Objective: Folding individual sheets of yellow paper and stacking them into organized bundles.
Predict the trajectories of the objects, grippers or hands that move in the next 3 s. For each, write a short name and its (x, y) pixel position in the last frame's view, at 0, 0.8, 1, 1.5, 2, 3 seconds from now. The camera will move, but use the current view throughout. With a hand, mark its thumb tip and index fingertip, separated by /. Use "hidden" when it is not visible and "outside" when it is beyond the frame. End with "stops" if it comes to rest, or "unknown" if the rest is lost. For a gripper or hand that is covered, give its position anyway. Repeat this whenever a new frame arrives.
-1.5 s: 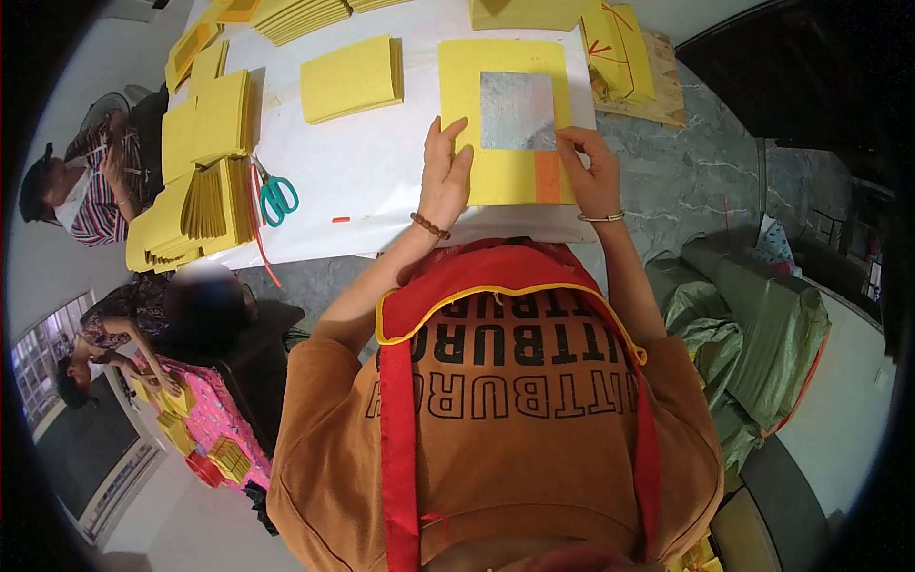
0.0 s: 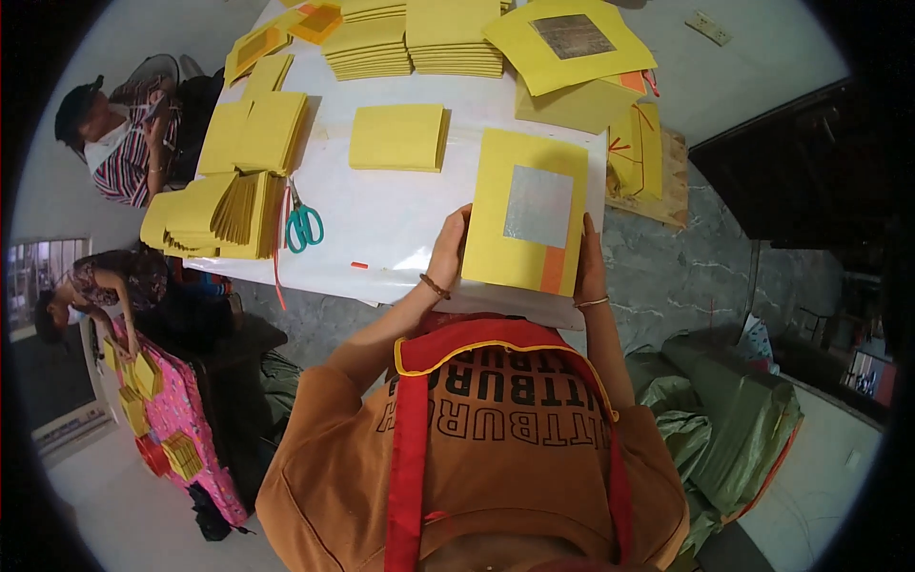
left hand: (455, 216)/(471, 204) (494, 287)/(512, 258) (500, 280)/(513, 256) (499, 244)/(495, 242) (499, 236)/(495, 237) (502, 228)/(497, 231)
right hand: (597, 230)/(579, 212) (563, 238)/(558, 219) (574, 230)/(558, 218) (586, 222)/(558, 224) (588, 221)/(561, 215) (556, 246)/(559, 212)

